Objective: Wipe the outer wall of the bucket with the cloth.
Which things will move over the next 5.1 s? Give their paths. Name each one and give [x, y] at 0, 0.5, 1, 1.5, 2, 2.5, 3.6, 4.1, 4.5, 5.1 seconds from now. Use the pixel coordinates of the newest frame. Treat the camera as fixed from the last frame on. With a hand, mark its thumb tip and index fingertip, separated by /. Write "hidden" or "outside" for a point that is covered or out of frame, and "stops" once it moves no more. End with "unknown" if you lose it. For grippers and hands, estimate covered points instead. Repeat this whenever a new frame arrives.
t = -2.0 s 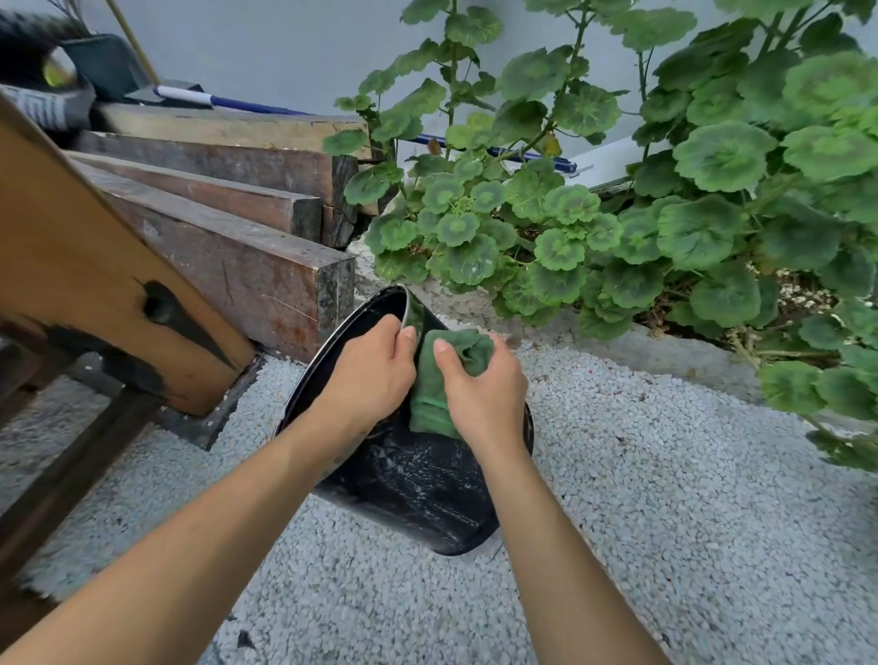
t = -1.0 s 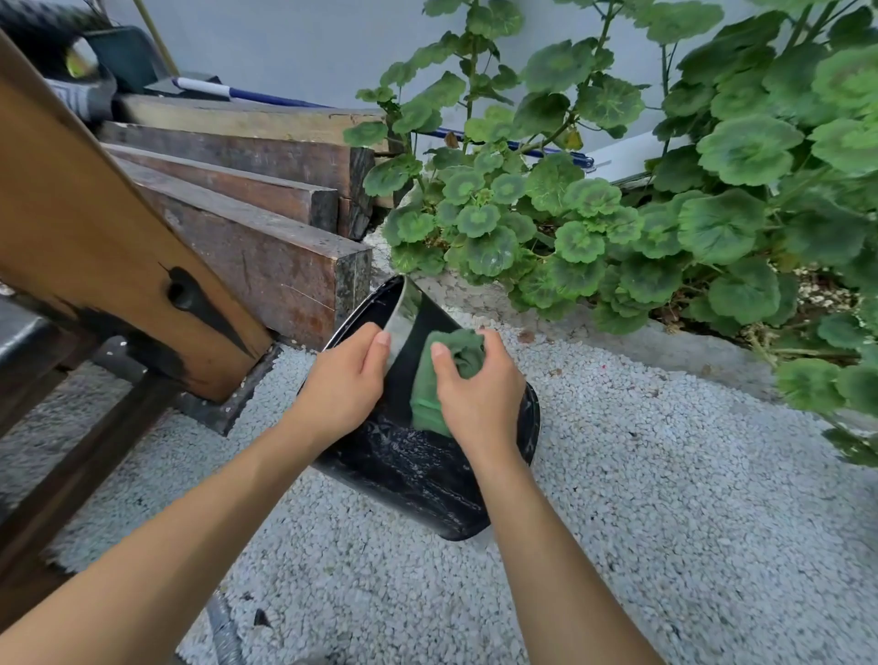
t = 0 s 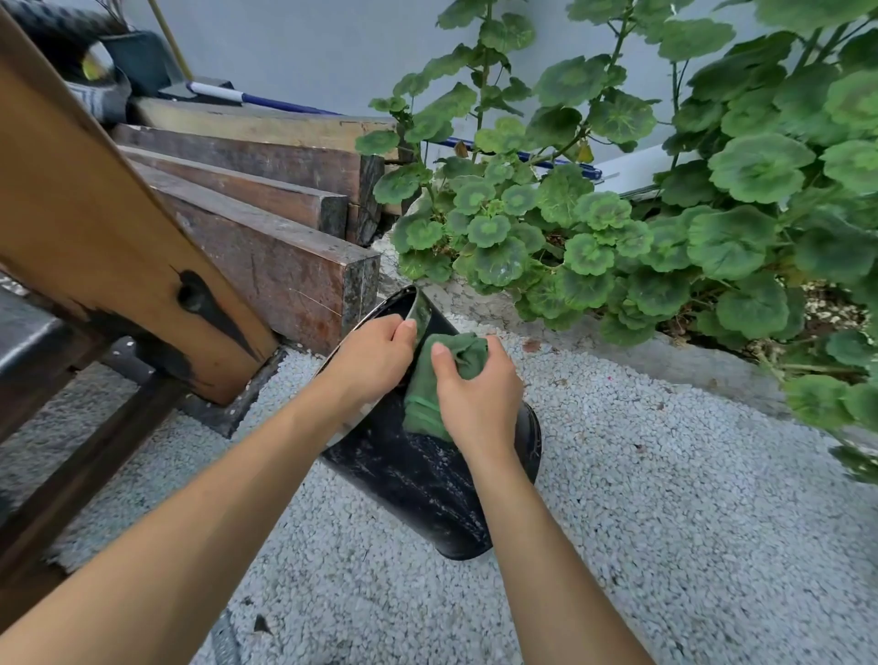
black bucket with silver rim: [416, 439] [421, 434] [425, 441] [428, 441] [420, 451] [431, 449] [420, 459] [435, 455] [450, 451] [455, 444]
green cloth: [436, 383] [535, 451] [461, 369] [539, 451] [454, 397] [559, 486] [456, 383] [540, 473] [491, 361] [550, 429]
left hand: [409, 317]/[396, 352] [378, 382]/[357, 423] [408, 319]/[391, 354] [394, 328]/[377, 365] [419, 332]/[403, 371] [418, 353]/[392, 392] [402, 327]/[378, 364] [418, 319]/[393, 356] [452, 311]/[436, 351] [434, 304]/[421, 347]
right hand: [441, 343]/[455, 354] [539, 424]/[551, 432] [465, 321]/[478, 325] [535, 420]/[547, 428] [454, 351]/[470, 366] [556, 453]/[568, 463] [455, 340]/[467, 343] [536, 439]/[546, 441] [484, 315]/[494, 320] [545, 391]/[557, 392]

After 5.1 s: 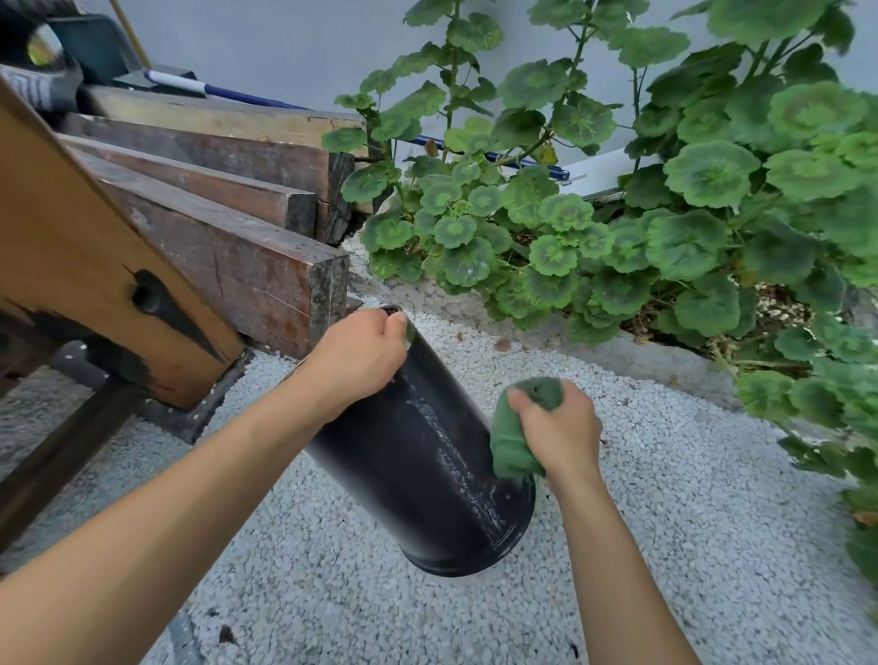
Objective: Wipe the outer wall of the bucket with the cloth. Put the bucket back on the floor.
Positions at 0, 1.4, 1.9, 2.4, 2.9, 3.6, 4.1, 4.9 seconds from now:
black bucket with silver rim: [421, 446] [387, 417] [399, 424] [352, 483] [350, 480] [350, 480] [350, 480] [360, 485]
green cloth: [517, 428] [486, 448] [546, 467] [557, 445] [535, 392] [570, 361] [555, 400] [575, 428]
left hand: [399, 306]/[387, 349] [350, 280]/[343, 315] [399, 303]/[344, 329] [346, 637]/[307, 604] [564, 381]/[568, 358] [542, 366]/[508, 334] [569, 378]/[563, 361] [454, 487]/[421, 494]
right hand: [512, 390]/[523, 392] [490, 408]/[505, 416] [549, 428]/[552, 432] [588, 432]/[598, 412] [534, 352]/[508, 317] [635, 280]/[613, 307] [616, 335]/[599, 344] [582, 425]/[560, 408]

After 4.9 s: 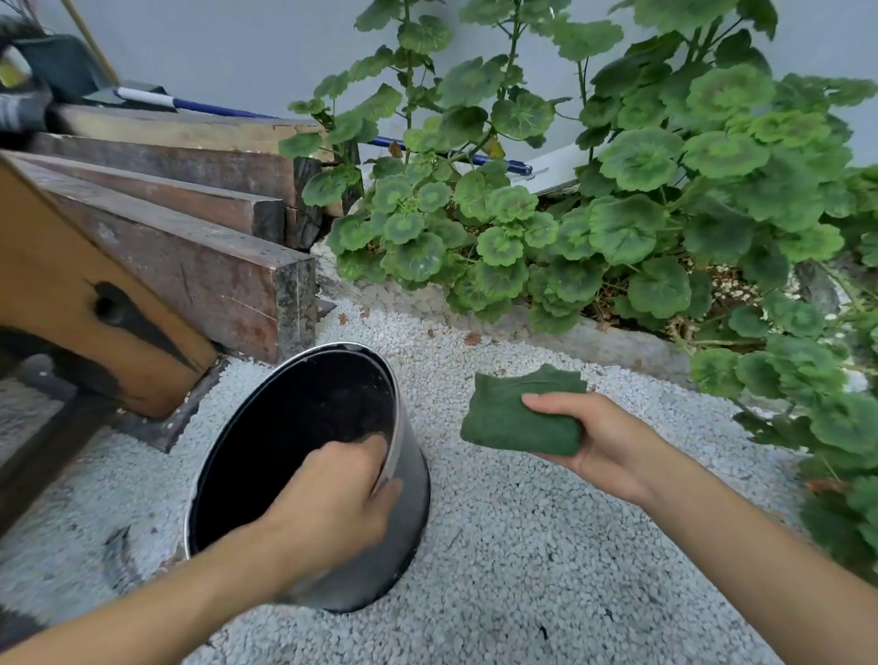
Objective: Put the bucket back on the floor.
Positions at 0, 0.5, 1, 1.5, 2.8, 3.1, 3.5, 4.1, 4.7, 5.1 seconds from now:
black bucket with silver rim: [310, 477] [317, 432] [316, 436] [319, 440] [308, 444] [302, 448] [312, 451] [323, 437] [354, 402] [364, 407]
green cloth: [521, 411] [490, 403] [455, 407] [447, 408] [487, 482] [374, 480] [324, 661] [504, 463] [484, 403] [426, 485]
left hand: [403, 475]/[368, 482] [281, 346]/[265, 361] [261, 359]/[220, 387] [280, 337]/[263, 362] [263, 377]/[253, 396] [256, 387]/[242, 415] [236, 435]/[242, 454] [304, 341]/[270, 358] [339, 310]/[306, 329] [382, 298]/[359, 310]
right hand: [524, 407]/[509, 394] [492, 412]/[480, 395] [451, 412]/[449, 395] [451, 419]/[441, 392] [490, 485]/[500, 464] [374, 525]/[365, 470] outside/[324, 620] [500, 463]/[506, 443] [485, 415]/[472, 386] [408, 536]/[411, 471]

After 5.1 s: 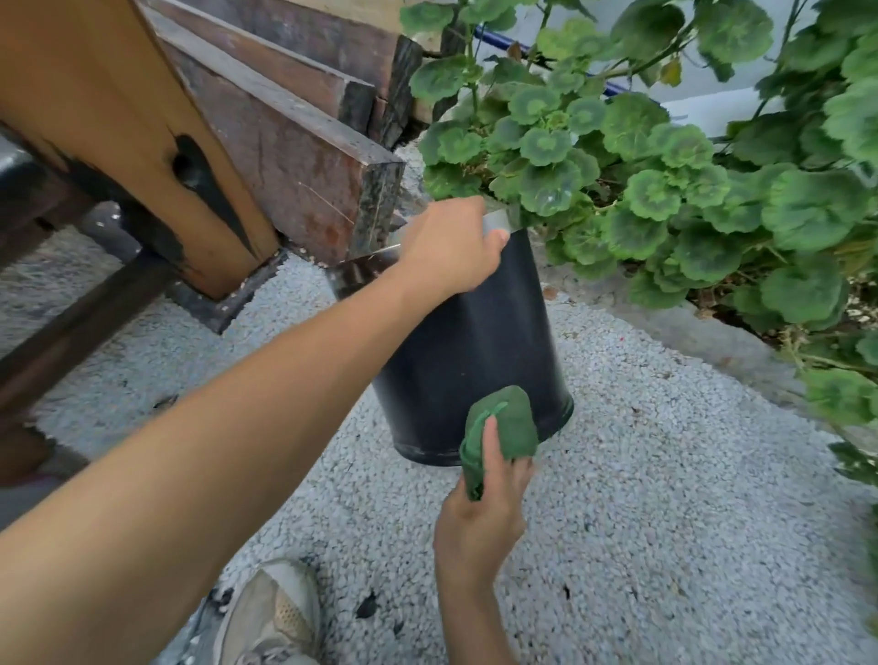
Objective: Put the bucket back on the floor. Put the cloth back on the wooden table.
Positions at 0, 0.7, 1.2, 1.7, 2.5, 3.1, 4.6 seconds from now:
black bucket with silver rim: [466, 343] [472, 355] [468, 354] [473, 347] [490, 396] stops
green cloth: [497, 435] [354, 453] [401, 458] [447, 462] outside hidden hidden
left hand: [500, 225]/[471, 233] [496, 252]/[486, 267] [464, 260]/[440, 286] [481, 256]/[466, 279] [743, 303]/[739, 301] unknown
right hand: [466, 477]/[488, 417] [362, 489]/[367, 429] unknown

